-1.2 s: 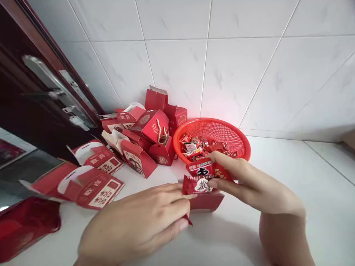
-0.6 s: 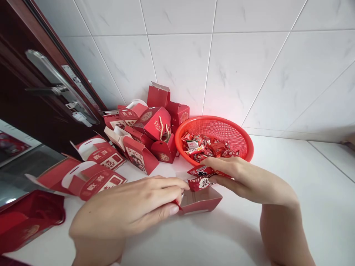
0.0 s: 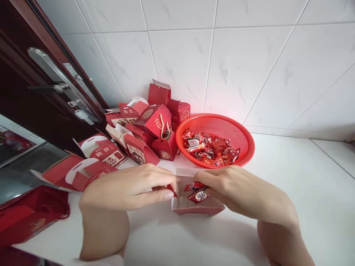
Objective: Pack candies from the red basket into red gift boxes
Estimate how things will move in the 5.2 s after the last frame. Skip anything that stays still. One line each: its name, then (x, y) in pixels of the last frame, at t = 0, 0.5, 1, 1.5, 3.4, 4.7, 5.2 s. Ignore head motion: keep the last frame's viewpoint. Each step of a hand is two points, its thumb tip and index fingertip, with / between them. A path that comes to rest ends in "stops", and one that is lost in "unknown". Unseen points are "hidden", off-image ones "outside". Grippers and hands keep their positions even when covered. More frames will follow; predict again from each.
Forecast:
red candy packet with white round label: (197, 192) (186, 201) hidden hidden hidden hidden hidden
red gift box with clear window: (197, 199) (188, 197) (191, 194) (193, 199) (195, 185) (192, 190) (189, 181)
left hand: (175, 194)/(174, 204) (176, 191)/(166, 203) (184, 164)/(178, 175) (187, 167)/(173, 178) (189, 183)/(175, 197) (178, 200)/(174, 207) (179, 189)/(177, 196)
right hand: (208, 187)/(207, 196) (202, 194)/(200, 205) (195, 170)/(195, 172) (193, 170)/(195, 177) unknown

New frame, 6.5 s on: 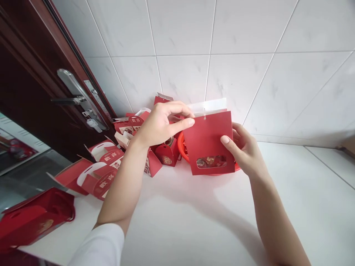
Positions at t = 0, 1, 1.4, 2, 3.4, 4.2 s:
red gift box with clear window: (209, 142) (216, 145) (219, 141) (205, 130) (217, 162) (210, 162)
left hand: (194, 121)/(192, 123) (203, 116)/(201, 114) (205, 116)/(198, 119) (181, 106)/(176, 113) (204, 135)/(202, 132) (200, 138)/(197, 132)
right hand: (220, 135)/(218, 123) (231, 134)/(221, 127) (233, 138)/(228, 128) (225, 155)/(223, 127) (228, 139)/(221, 125) (223, 135)/(216, 131)

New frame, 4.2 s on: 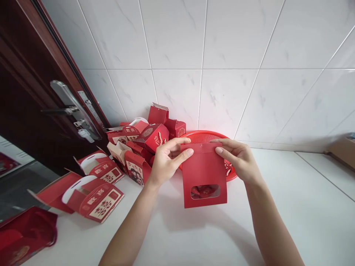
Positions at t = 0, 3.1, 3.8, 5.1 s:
red gift box with clear window: (204, 174) (325, 201) stops
red gift box with white interior and rounded handle flaps: (95, 199) (95, 199) (100, 210) (181, 201)
right hand: (216, 146)/(209, 141) (197, 229)/(195, 236) outside (188, 189)/(184, 191)

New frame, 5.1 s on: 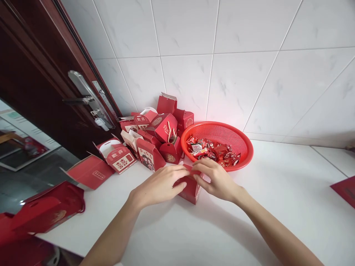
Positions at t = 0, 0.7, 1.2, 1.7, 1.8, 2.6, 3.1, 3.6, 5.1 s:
red gift box with white interior and rounded handle flaps: (189, 185) (197, 190) (202, 197) (199, 196) (199, 195) (196, 190) stops
white candy packet with green edges: hidden hidden hidden hidden hidden hidden (205, 139) (204, 145) (211, 147)
left hand: (185, 181)/(191, 183) (185, 193)/(179, 198) (202, 224)/(196, 183) (199, 221)/(198, 181) (198, 220)/(198, 181) (201, 159)/(203, 149) (209, 138)/(201, 139) (210, 142)/(208, 142) (211, 136)/(210, 141)
right hand: (196, 174)/(192, 176) (212, 185)/(211, 184) (221, 213)/(226, 193) (216, 212)/(223, 194) (217, 207)/(224, 192) (221, 158)/(223, 162) (219, 159)/(222, 163) (219, 159)/(222, 162) (219, 151)/(220, 149)

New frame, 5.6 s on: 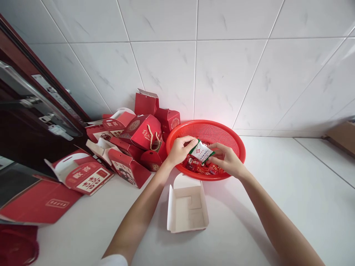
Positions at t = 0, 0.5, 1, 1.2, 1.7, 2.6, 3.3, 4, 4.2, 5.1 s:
white candy packet with green edges: (202, 152) (203, 152) (205, 149) (206, 148) (209, 150) (214, 147) (213, 148) (214, 147) (213, 149) (212, 151)
red and yellow candy packet: hidden hidden hidden hidden hidden hidden (185, 145) (196, 144) (196, 143) (195, 148)
left hand: (200, 140)/(198, 146) (201, 141)/(201, 146) (203, 142)/(199, 148) (203, 142)/(200, 148) (199, 139)/(200, 143) (185, 133)/(186, 134) (188, 141)/(185, 139) (190, 141)/(192, 133) (194, 140)/(194, 133) (198, 138)/(196, 140)
right hand: (208, 159)/(207, 151) (205, 152)/(204, 153) (208, 148)/(206, 149) (209, 147)/(207, 148) (209, 147)/(213, 150) (212, 145)/(221, 148) (211, 146)/(220, 148) (214, 144)/(216, 148) (214, 145)/(211, 147) (214, 148)/(210, 151)

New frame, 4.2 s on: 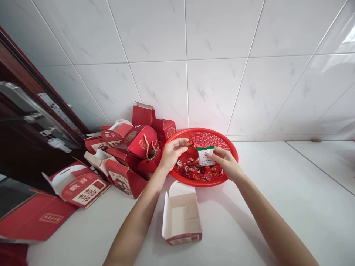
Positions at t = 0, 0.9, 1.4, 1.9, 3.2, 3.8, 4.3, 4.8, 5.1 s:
red and yellow candy packet: (190, 151) (189, 155) (190, 152) (195, 151) (193, 149) (196, 148) (196, 148) (186, 146) (180, 148)
left hand: (188, 148)/(188, 141) (191, 146)/(190, 148) (189, 144)/(188, 147) (192, 150)/(192, 149) (190, 156)/(185, 149) (195, 153)/(193, 149) (194, 153)/(193, 152) (180, 147)/(182, 145) (174, 148)/(181, 148)
right hand: (206, 153)/(205, 154) (206, 155)/(204, 158) (209, 154)/(207, 155) (212, 151)/(208, 151) (208, 157)/(206, 156) (205, 159)/(202, 157) (203, 159)/(202, 159) (204, 156)/(203, 154) (205, 153)/(207, 156)

